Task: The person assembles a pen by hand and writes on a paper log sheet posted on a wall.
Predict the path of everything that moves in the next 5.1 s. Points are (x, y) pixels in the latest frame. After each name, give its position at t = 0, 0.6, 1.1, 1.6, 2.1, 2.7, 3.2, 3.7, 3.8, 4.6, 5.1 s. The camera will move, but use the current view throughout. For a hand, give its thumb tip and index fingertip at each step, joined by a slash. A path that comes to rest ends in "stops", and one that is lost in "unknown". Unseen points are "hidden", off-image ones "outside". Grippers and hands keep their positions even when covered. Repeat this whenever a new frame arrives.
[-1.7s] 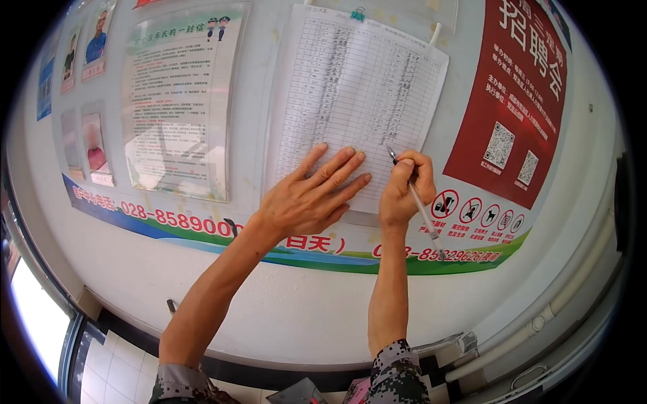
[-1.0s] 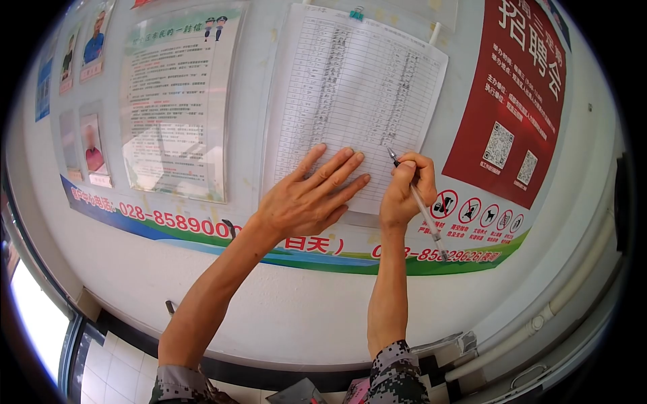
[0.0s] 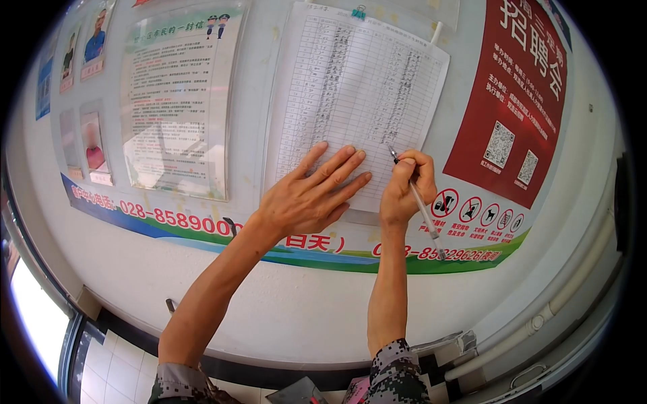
white pen with dark grip: (419, 198) (420, 199) (419, 199) (422, 202) (420, 199) (411, 205) (400, 200) (401, 201) (401, 199) (402, 202) (408, 201)
right hand: (408, 157)/(401, 156) (412, 158)/(405, 157) (411, 157)/(405, 157) (412, 162)/(404, 160) (411, 160)/(404, 158) (395, 161)/(391, 163) (387, 158)/(383, 156) (386, 157)/(381, 157) (385, 157)/(381, 157) (387, 159)/(383, 158) (393, 158)/(388, 158)

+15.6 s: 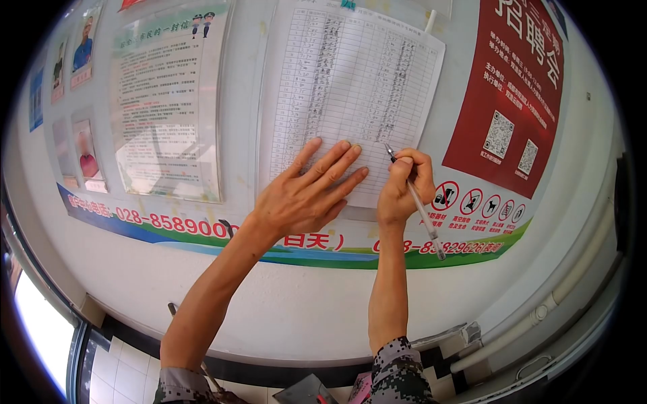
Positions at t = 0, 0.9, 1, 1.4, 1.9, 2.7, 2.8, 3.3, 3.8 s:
white pen with dark grip: hidden (417, 199) (416, 199) (417, 200) (417, 198) (418, 199) (418, 199) (424, 203) (406, 328)

